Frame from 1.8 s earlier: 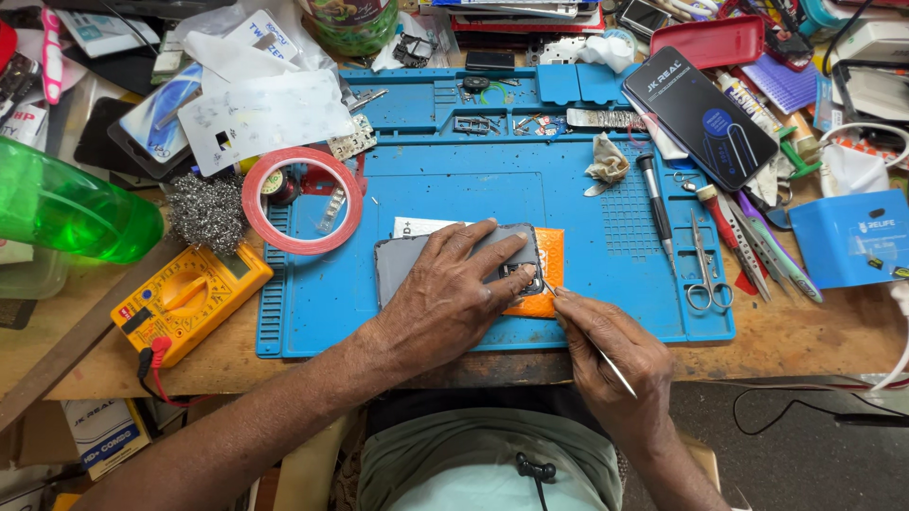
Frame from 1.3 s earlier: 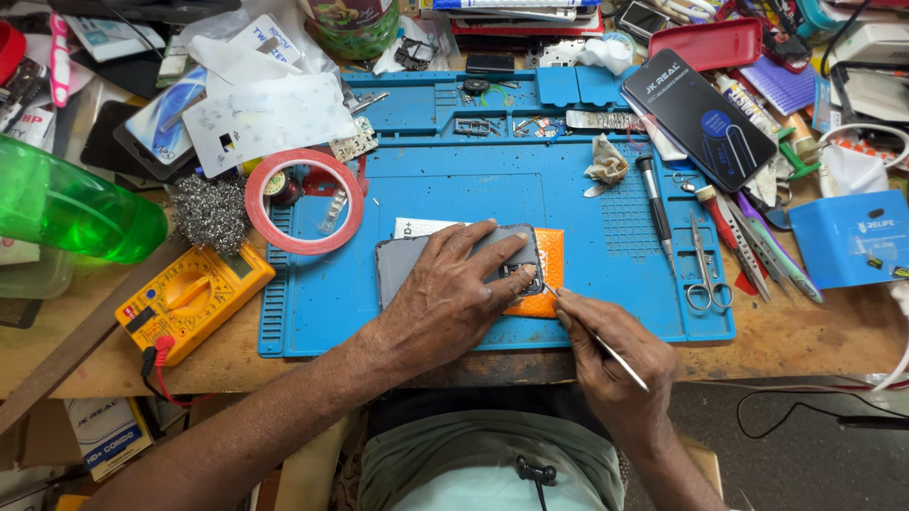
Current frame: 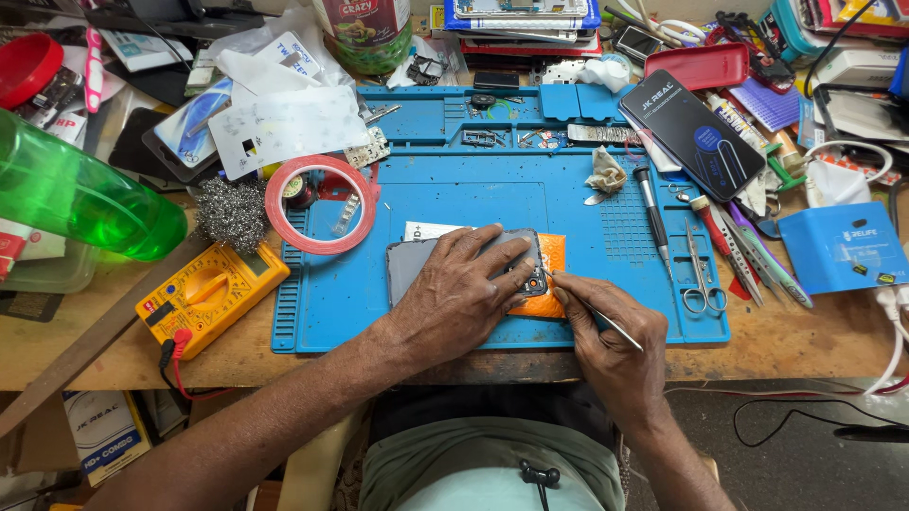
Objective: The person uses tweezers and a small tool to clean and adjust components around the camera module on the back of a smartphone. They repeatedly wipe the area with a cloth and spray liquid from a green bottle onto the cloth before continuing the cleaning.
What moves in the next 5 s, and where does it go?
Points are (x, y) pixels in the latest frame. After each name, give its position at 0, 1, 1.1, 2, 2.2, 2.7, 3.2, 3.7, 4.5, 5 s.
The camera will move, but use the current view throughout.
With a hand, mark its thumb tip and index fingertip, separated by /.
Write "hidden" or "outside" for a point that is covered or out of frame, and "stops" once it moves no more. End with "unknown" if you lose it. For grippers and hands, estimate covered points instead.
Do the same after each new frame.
metal tweezers: (596, 312) (594, 294) (596, 296) (603, 286) (607, 284) (616, 277) (655, 281) (678, 231) (673, 363) (589, 410)
left hand: (520, 303)/(530, 266) (519, 303)/(529, 267) (519, 303)/(530, 267) (517, 304)/(527, 270) (520, 301)/(528, 269) (532, 255)/(536, 247) (543, 250)/(535, 244) (494, 187)/(481, 199) (524, 316)/(532, 296) (550, 382)/(568, 367)
right hand: (558, 296)/(556, 277) (554, 281)/(551, 262) (556, 281)/(551, 261) (565, 277)/(561, 255) (567, 275)/(563, 256) (574, 270)/(567, 251) (611, 268)/(599, 258) (664, 239)/(626, 259) (626, 365)/(607, 338) (605, 415)/(584, 378)

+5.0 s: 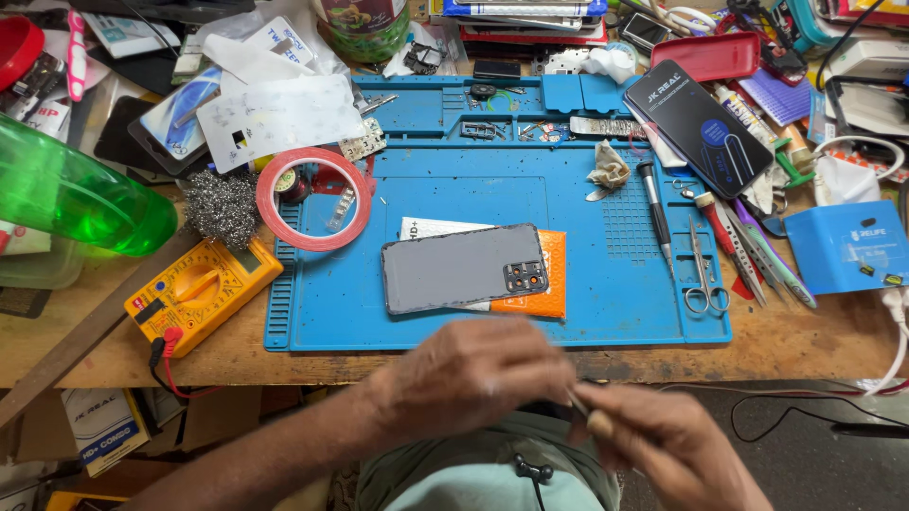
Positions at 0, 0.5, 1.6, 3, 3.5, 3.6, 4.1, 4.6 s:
metal tweezers: (585, 412) (603, 306) (577, 288) (604, 268) (634, 285) stops
stained cloth: (608, 166) (608, 166) (608, 166) (608, 166) (594, 188) (612, 185) (541, 254) (532, 230)
orange and white packet: (533, 275) (532, 262) stops
left hand: (548, 385)/(567, 371) (512, 315)/(530, 261) (512, 302)/(530, 256) (508, 307)/(527, 268) (492, 321)/(501, 258) (488, 322)/(493, 251) (503, 304)/(526, 267) (494, 297)/(525, 264)
right hand: (601, 416)/(581, 378) (596, 313)/(587, 283) (577, 305)/(564, 271) (590, 269)/(588, 241) (583, 221)/(589, 193) (612, 186)/(608, 170) (549, 260)/(547, 251) (536, 243)/(536, 233)

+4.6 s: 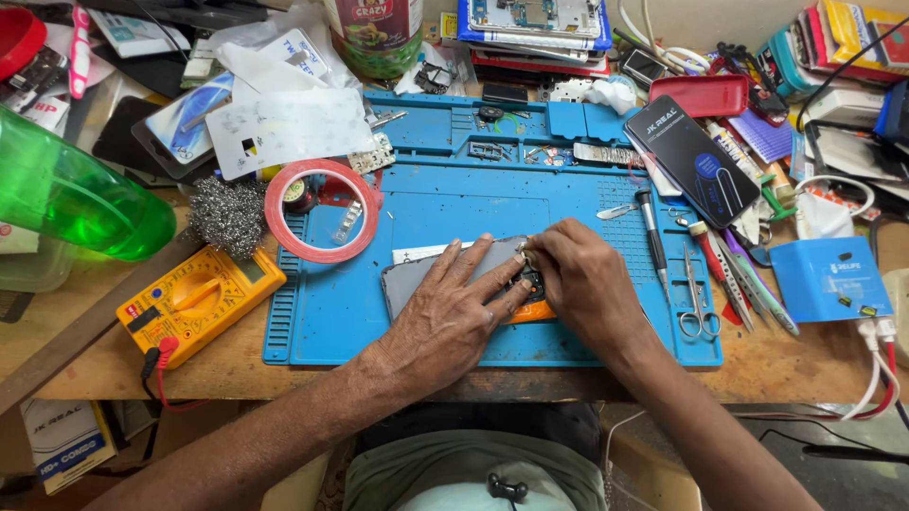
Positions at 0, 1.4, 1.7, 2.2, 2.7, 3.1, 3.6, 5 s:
stained cloth: (528, 251) (525, 259) (525, 253) (532, 273) (530, 270) (518, 239) (526, 251) (527, 272)

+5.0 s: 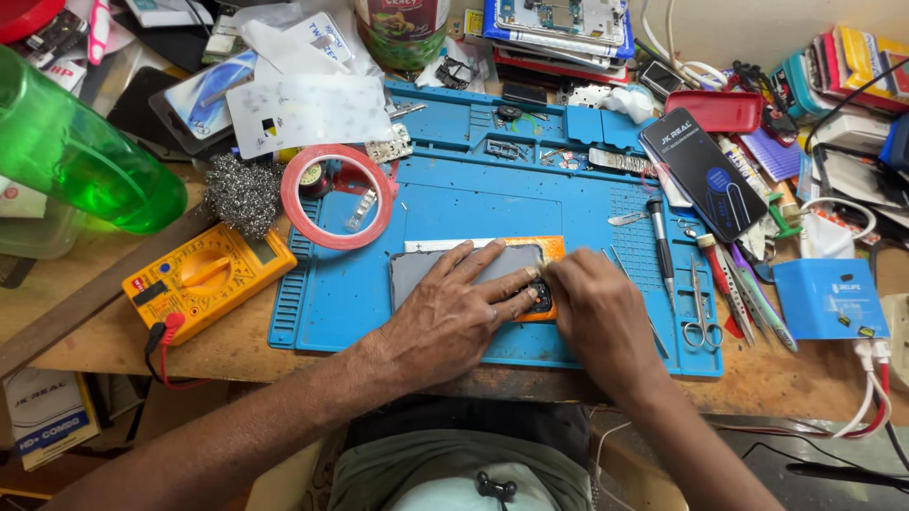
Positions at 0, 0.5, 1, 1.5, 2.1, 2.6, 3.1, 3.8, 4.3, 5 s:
stained cloth: (538, 270) (528, 242) (533, 265) (525, 241) (525, 234) (532, 252) (585, 263) (540, 294) (545, 301) (539, 264)
right hand: (545, 266)/(548, 263) (546, 249)/(547, 246) (551, 269)/(553, 263) (540, 259)/(542, 260) (540, 240)/(541, 239) (544, 262)/(551, 262) (601, 268)/(595, 252) (551, 293)/(552, 283) (551, 292)/(550, 285) (547, 285)/(552, 285)

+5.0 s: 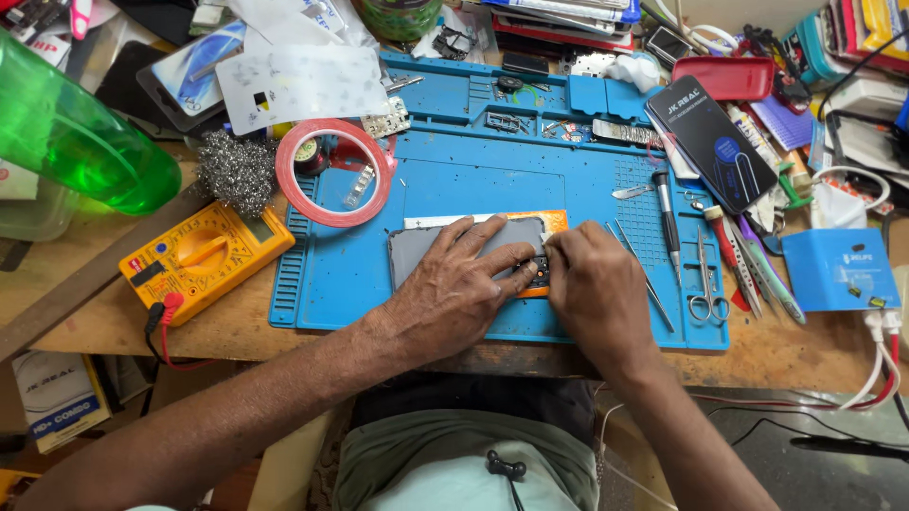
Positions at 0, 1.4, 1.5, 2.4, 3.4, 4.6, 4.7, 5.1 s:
gray smartphone: (469, 258) (469, 257) (464, 257) (491, 307) (502, 311) (501, 308) (500, 312) (497, 305)
stained cloth: (548, 241) (618, 273) (622, 276) (634, 291) (516, 235) (524, 265) (524, 284) (518, 246)
left hand: (510, 298)/(535, 271) (514, 296)/(531, 252) (509, 295)/(526, 240) (500, 336)/(530, 268) (516, 341)/(507, 254) (511, 331)/(504, 251) stops
right hand: (556, 263)/(561, 263) (646, 298)/(628, 268) (646, 290)/(641, 258) (639, 294)/(635, 273) (530, 244)/(534, 241) (531, 266)/(540, 265) (531, 272)/(533, 263) (534, 261)/(542, 260)

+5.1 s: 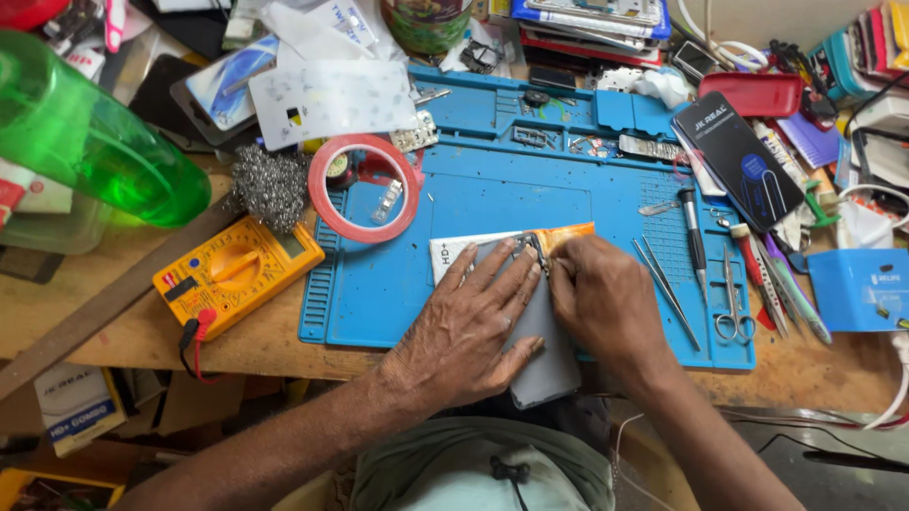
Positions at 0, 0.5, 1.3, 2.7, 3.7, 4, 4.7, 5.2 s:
metal tweezers: (668, 292) (668, 292) (668, 292) (668, 292) (707, 431) (733, 385) (595, 315) (592, 315)
stained cloth: (547, 261) (549, 268) (546, 245) (659, 214) stops
left hand: (538, 349)/(531, 270) (538, 348)/(531, 272) (534, 356)/(532, 279) (508, 323)/(512, 271) (493, 354)/(520, 345) (412, 357)/(424, 288) (524, 315)/(514, 251) (523, 315)/(514, 251)
right hand: (561, 276)/(569, 275) (557, 278)/(562, 272) (553, 250)/(557, 248) (671, 304)/(685, 281) (699, 427)/(668, 404) (698, 380)/(698, 362) (571, 307)/(569, 281) (569, 306)/(568, 282)

